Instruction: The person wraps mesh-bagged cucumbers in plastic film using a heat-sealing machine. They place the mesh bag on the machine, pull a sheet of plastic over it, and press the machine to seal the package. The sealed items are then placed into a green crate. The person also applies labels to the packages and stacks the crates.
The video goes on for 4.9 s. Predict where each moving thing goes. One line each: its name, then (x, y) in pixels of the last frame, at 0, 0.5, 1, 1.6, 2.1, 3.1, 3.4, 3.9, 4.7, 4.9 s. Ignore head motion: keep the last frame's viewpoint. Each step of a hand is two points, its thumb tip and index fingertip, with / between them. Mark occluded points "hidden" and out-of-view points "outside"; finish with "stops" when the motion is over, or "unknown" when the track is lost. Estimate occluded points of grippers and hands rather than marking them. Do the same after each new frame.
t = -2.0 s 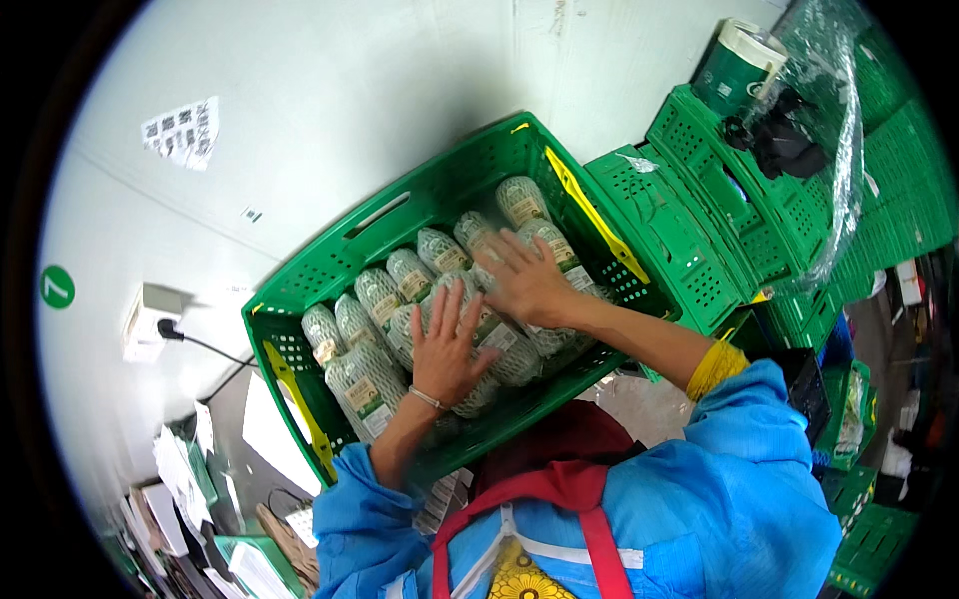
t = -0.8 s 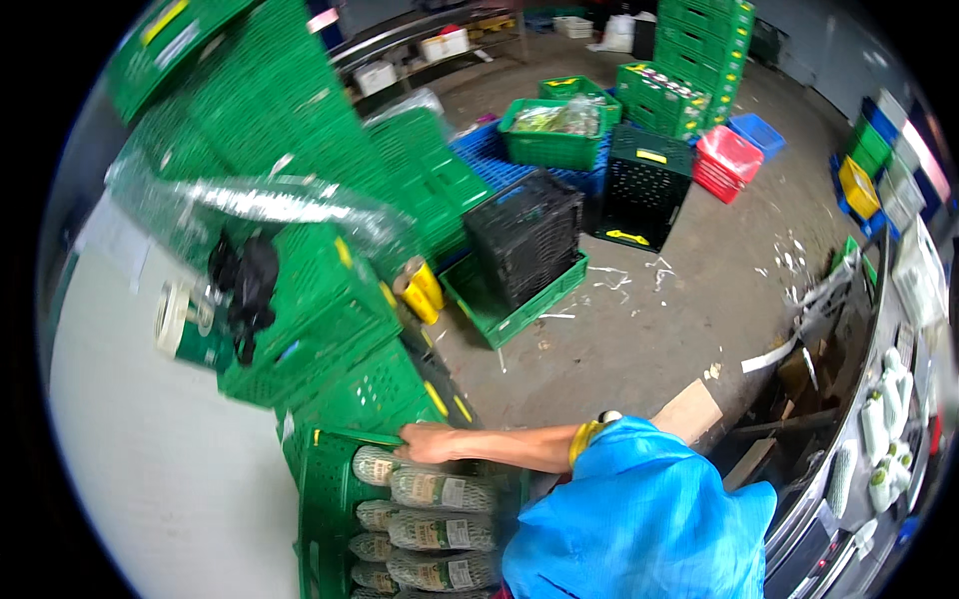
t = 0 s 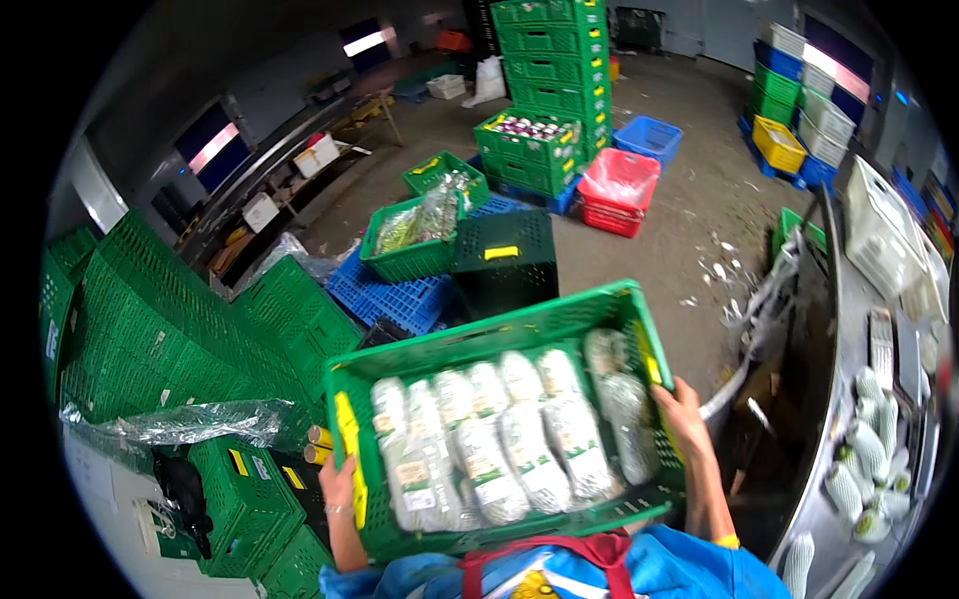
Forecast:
green crate of packaged cucumbers: (502, 427) (637, 271) (668, 187) (669, 130) (660, 107) (639, 111) (644, 103) (669, 90) (646, 85) (634, 83)
left hand: (351, 458)/(345, 450) (525, 249)/(516, 246) (568, 186)/(561, 186) (589, 136)/(584, 138) (600, 129)/(598, 131) (614, 141)/(616, 144) (626, 127)/(631, 130) (644, 106)/(645, 109) (633, 96)/(631, 104) (633, 97)/(632, 103)
right hand: (656, 388)/(659, 387) (762, 306)/(760, 311) (760, 204)/(760, 211) (730, 135)/(733, 142) (693, 99)/(695, 103) (644, 89)/(644, 93) (651, 87)/(651, 91) (682, 82)/(681, 83) (666, 71)/(667, 73) (639, 68)/(640, 69)

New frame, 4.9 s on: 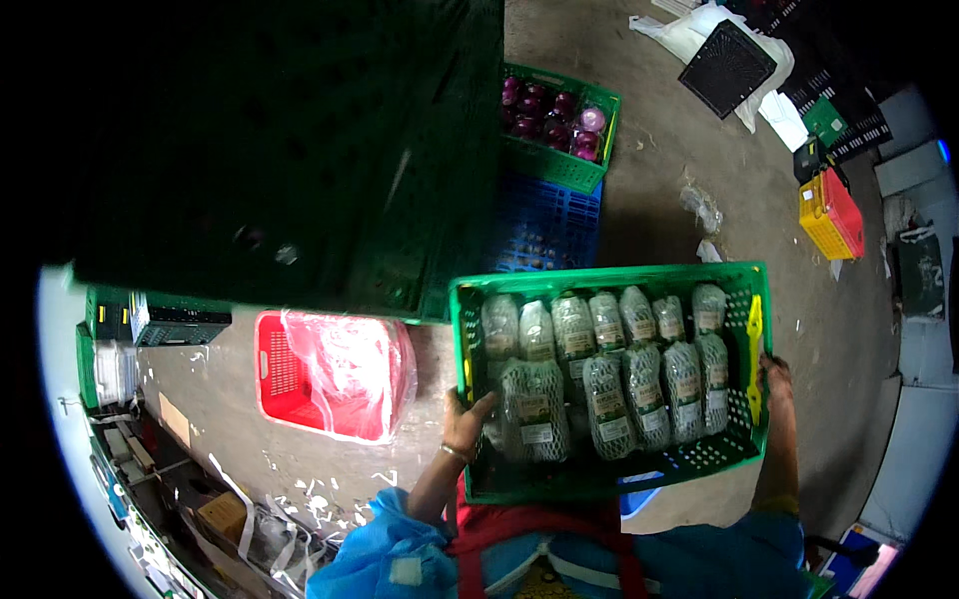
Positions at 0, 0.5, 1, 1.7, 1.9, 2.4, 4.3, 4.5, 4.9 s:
green crate of packaged cucumbers: (611, 382) (572, 304) (537, 281) (548, 296) stops
left hand: (493, 396)/(476, 388) (520, 409)/(519, 414) (521, 380)/(516, 382) (514, 387)/(510, 377) (482, 386)/(478, 376) (380, 460)/(379, 452) (164, 467)/(163, 462) (139, 438)/(140, 433) (137, 432)/(140, 430)
right hand: (765, 357)/(764, 361) (640, 213)/(647, 211) (568, 186)/(579, 185) (600, 346)/(604, 345) (602, 315)/(607, 319) (527, 380)/(536, 387) (181, 413)/(187, 414) (204, 417)/(208, 420) (175, 384)/(179, 386)

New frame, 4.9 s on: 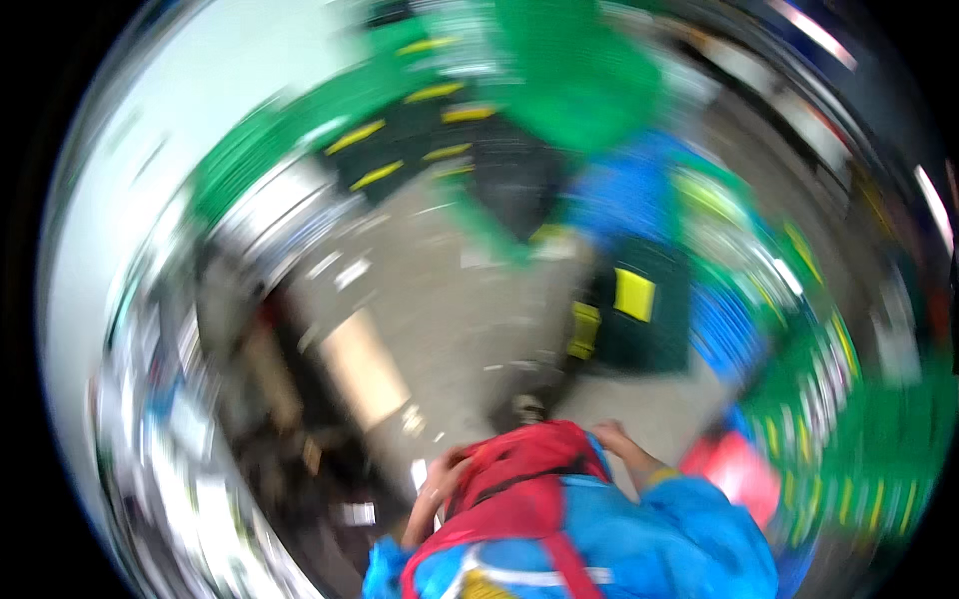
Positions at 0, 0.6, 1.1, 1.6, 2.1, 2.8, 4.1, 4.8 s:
left hand: (468, 460)/(463, 451) (321, 426)/(318, 421) (284, 376)/(287, 376) (271, 258)/(275, 256) (389, 347)/(402, 347) (633, 447)/(636, 445) (743, 515)/(741, 511) (773, 473)/(772, 470)
right hand: (590, 430)/(592, 435) (387, 341)/(391, 342) (318, 290)/(326, 290) (358, 211)/(364, 214) (375, 482)/(375, 479) (549, 511)/(544, 507) (630, 582)/(627, 577) (717, 564)/(711, 559)

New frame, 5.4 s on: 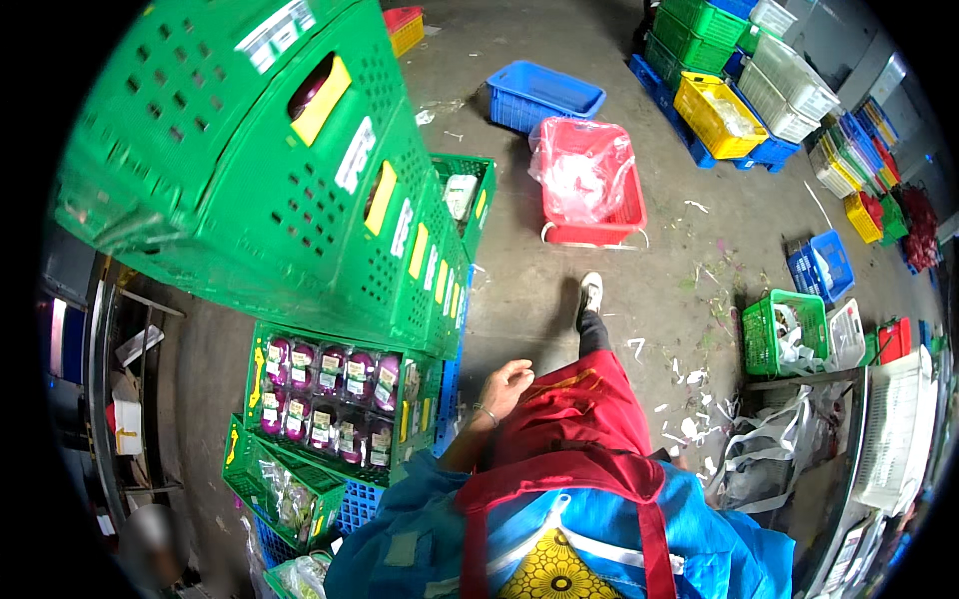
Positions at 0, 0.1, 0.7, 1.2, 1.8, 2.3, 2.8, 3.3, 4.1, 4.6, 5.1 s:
left hand: (529, 379)/(529, 367) (543, 384)/(542, 373) (625, 378)/(623, 370) (707, 453)/(708, 446) (773, 536)/(771, 535) outside/(825, 598) outside outside unknown
right hand: (658, 448)/(655, 455) (652, 456)/(650, 464) (719, 421)/(711, 423) (606, 547)/(598, 546) (678, 595)/(675, 591) outside outside outside outside outside outside

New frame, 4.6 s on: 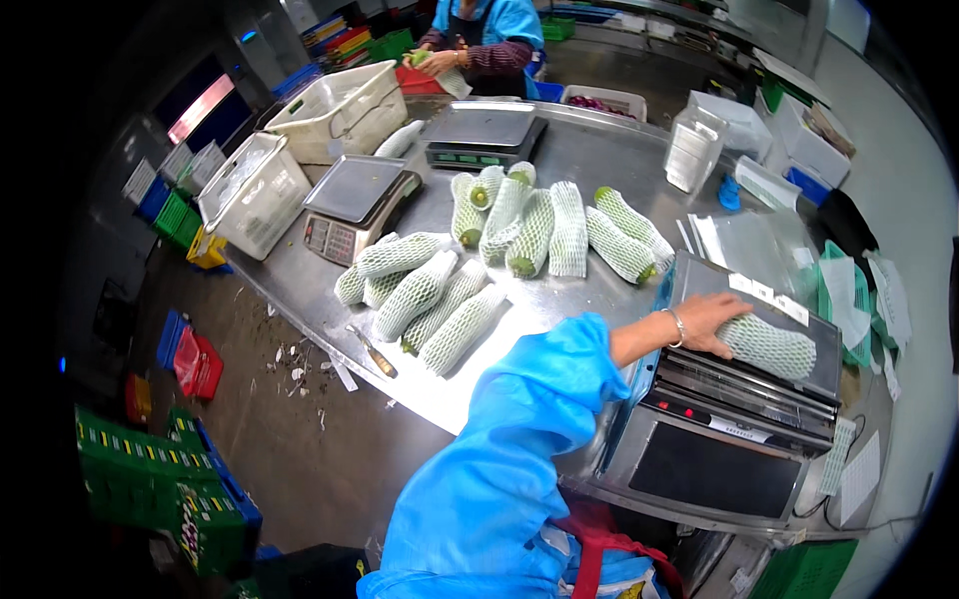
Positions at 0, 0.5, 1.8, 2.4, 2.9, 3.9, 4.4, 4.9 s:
green folding crate: (809, 572) (809, 572) outside outside outside outside stops
left hand: (723, 352)/(745, 304) (711, 515)/(733, 492) outside outside/(793, 595) (848, 590)/(855, 581) (717, 355)/(742, 309) (703, 346)/(725, 318) (667, 365)/(677, 362)
right hand: (683, 550)/(683, 544) (701, 597)/outside unknown

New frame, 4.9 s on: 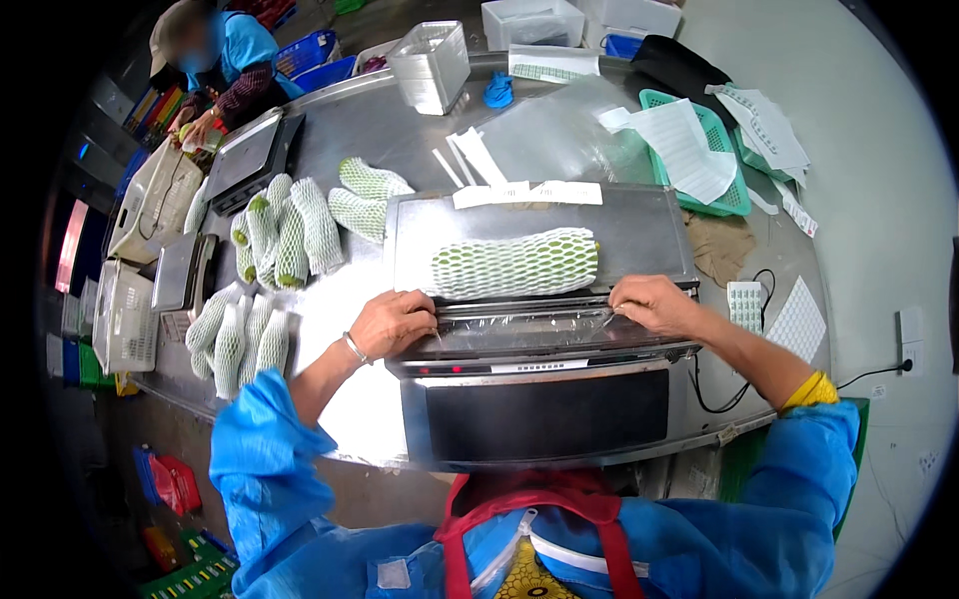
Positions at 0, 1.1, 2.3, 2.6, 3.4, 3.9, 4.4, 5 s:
mesh-sleeved cucumber: (512, 264) (525, 374) (521, 483) (521, 532) (784, 509) (798, 431) hidden hidden
sheet of clear plastic film: (524, 319) (526, 374) (521, 483) (520, 531) (776, 509) (796, 431) hidden hidden
left hand: (421, 326)/(430, 320) (442, 400)/(458, 360) (504, 417)/(506, 422) (496, 517)/(510, 536) (813, 472)/(787, 481) (685, 465)/(671, 439) (346, 384)/(332, 373) (296, 382)/(273, 360)
right hand: (625, 312)/(619, 309) (629, 364)/(626, 354) (560, 469)/(541, 464) (527, 498)/(522, 488) (779, 535)/(759, 479) (816, 413)/(804, 418) (856, 369)/(860, 372) (631, 234)/(626, 229)

